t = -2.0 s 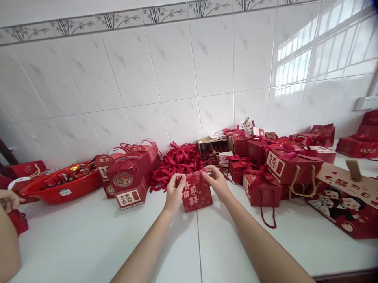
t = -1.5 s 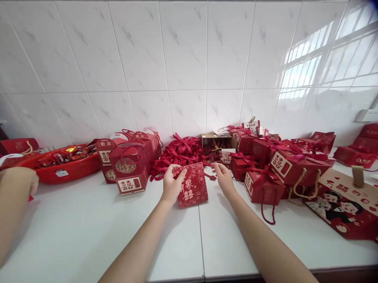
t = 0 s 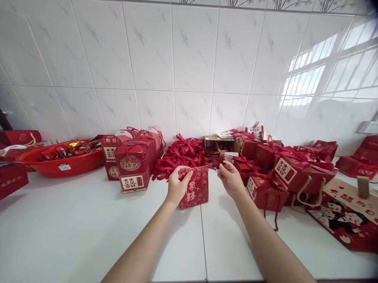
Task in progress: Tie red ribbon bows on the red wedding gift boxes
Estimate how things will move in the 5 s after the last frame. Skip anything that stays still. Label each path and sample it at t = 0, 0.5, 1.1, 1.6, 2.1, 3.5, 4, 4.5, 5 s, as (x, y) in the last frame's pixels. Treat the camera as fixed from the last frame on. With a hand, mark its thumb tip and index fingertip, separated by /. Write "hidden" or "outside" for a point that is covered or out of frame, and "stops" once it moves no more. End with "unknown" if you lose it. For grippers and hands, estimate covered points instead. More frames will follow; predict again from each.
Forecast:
short dark red ribbon: (221, 164) (196, 173) (193, 175) (193, 175) (194, 176) (194, 174) (193, 174) (194, 179) (197, 179)
left hand: (192, 171)/(189, 169) (195, 175)/(194, 173) (193, 181)/(196, 177) (196, 181)/(198, 179) (195, 184)/(198, 179) (194, 182)/(195, 178) (194, 182)/(195, 177) (191, 175)/(191, 162) (195, 187)/(201, 181)
right hand: (218, 166)/(219, 164) (202, 177)/(195, 178) (203, 177)/(197, 178) (205, 178)/(198, 180) (203, 178)/(203, 177) (204, 177)/(201, 178) (204, 179)/(201, 180) (204, 179)/(202, 179) (202, 183)/(202, 184)

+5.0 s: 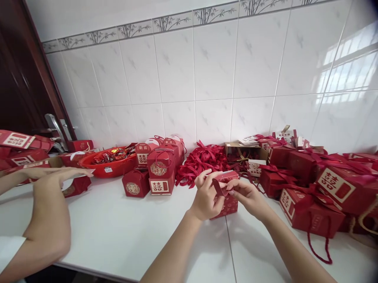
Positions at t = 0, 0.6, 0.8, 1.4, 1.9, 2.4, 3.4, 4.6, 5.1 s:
red gift box with floral print and gold characters: (225, 195) (226, 193) (224, 195) (223, 194) (223, 201) (223, 201) (228, 198) (232, 192) (233, 192)
short dark red ribbon: (223, 186) (234, 199) (230, 189) (227, 194) (216, 192) (214, 189) (215, 174) (221, 183) (221, 181)
left hand: (221, 194)/(227, 188) (226, 188)/(228, 194) (215, 180)/(213, 180) (213, 177)/(210, 170) (219, 179)/(218, 180) (219, 179)/(217, 180) (221, 182)/(221, 177) (220, 180)/(219, 181) (218, 183)/(221, 183)
right hand: (230, 191)/(228, 191) (233, 197)/(232, 195) (233, 185)/(232, 185) (230, 185)/(229, 184) (226, 185)/(224, 184) (226, 184)/(224, 183) (231, 182)/(236, 182) (224, 190)/(229, 191) (224, 190)/(230, 190)

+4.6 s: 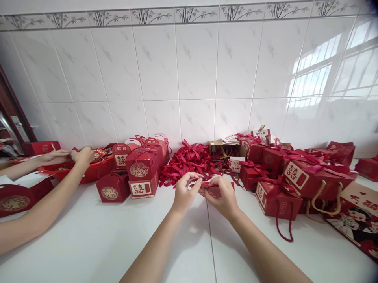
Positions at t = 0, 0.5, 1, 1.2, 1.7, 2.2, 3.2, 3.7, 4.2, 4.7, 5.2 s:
red gift box with floral print and gold characters: (213, 189) (213, 190) (213, 190) (213, 190) (212, 191) (212, 191) (211, 191) (210, 192) (211, 192) (204, 204) (204, 210)
left hand: (202, 179)/(200, 181) (199, 182)/(202, 181) (201, 182)/(205, 181) (201, 183)/(205, 182) (203, 184)/(206, 184) (204, 190)/(206, 182) (204, 187)/(205, 184) (205, 187)/(199, 176) (205, 184)/(203, 179) (203, 183)/(201, 182) (195, 177)/(201, 184)
right hand: (205, 188)/(210, 189) (206, 188)/(210, 188) (207, 189)/(211, 188) (207, 189)/(210, 188) (208, 189)/(210, 188) (209, 186)/(213, 184) (208, 187)/(207, 185) (207, 188)/(208, 188) (208, 187)/(208, 183) (204, 187)/(203, 185) (202, 190)/(202, 187)

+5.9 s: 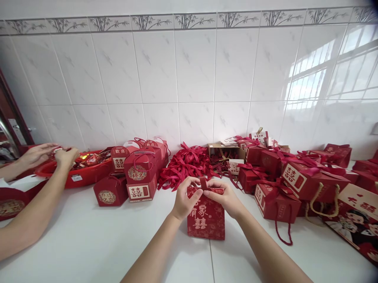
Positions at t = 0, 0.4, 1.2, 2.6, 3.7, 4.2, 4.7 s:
long red ribbon: hidden hidden hidden hidden (205, 195) (215, 211) (213, 209)
left hand: (202, 189)/(201, 184) (201, 188)/(200, 183) (183, 183)/(186, 184) (196, 192)/(195, 182) (200, 193)/(202, 194) (195, 198)/(194, 196) (194, 205)/(190, 200)
right hand: (204, 192)/(205, 191) (205, 192)/(211, 193) (207, 196)/(212, 196) (214, 190)/(214, 177) (211, 196)/(207, 195) (230, 214)/(222, 209) (236, 213)/(232, 208)

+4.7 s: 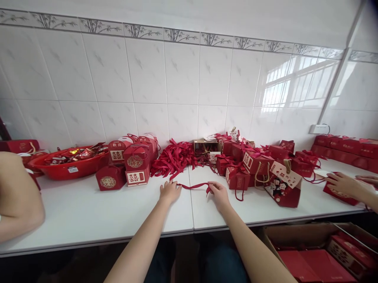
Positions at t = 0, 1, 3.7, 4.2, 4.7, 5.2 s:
long red ribbon: (194, 186) (187, 178) (182, 178) stops
left hand: (180, 185)/(177, 183) (177, 181)/(175, 177) (115, 130)/(113, 138) (111, 140)/(118, 145) (148, 169)/(146, 171) (140, 155)/(133, 156)
right hand: (209, 185)/(207, 184) (200, 171)/(199, 173) (200, 172)/(199, 171) (199, 169)/(199, 173) stops

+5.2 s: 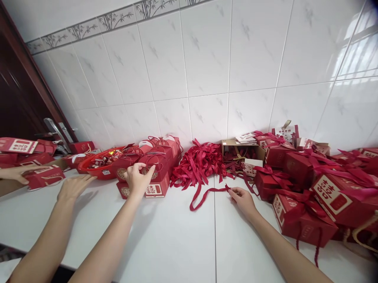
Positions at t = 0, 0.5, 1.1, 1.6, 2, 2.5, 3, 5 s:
long red ribbon: (206, 194) (206, 194) (218, 192) (237, 197) (232, 206) (232, 208) (230, 206) hidden
red gift box with gold round emblem and cord handles: (153, 165) (152, 167) (167, 163) (205, 198) (203, 197) (204, 199) (204, 198) (206, 202)
left hand: (153, 167)/(147, 167) (161, 168)/(152, 159) (168, 173)/(149, 152) (198, 212)/(194, 179) (195, 217)/(196, 182) (195, 221)/(196, 181) stops
right hand: (228, 190)/(230, 194) (228, 189)/(230, 193) (241, 156)/(242, 158) (239, 154)/(238, 157) (221, 182)/(222, 186) (218, 184)/(222, 188) (212, 188)/(213, 189) unknown

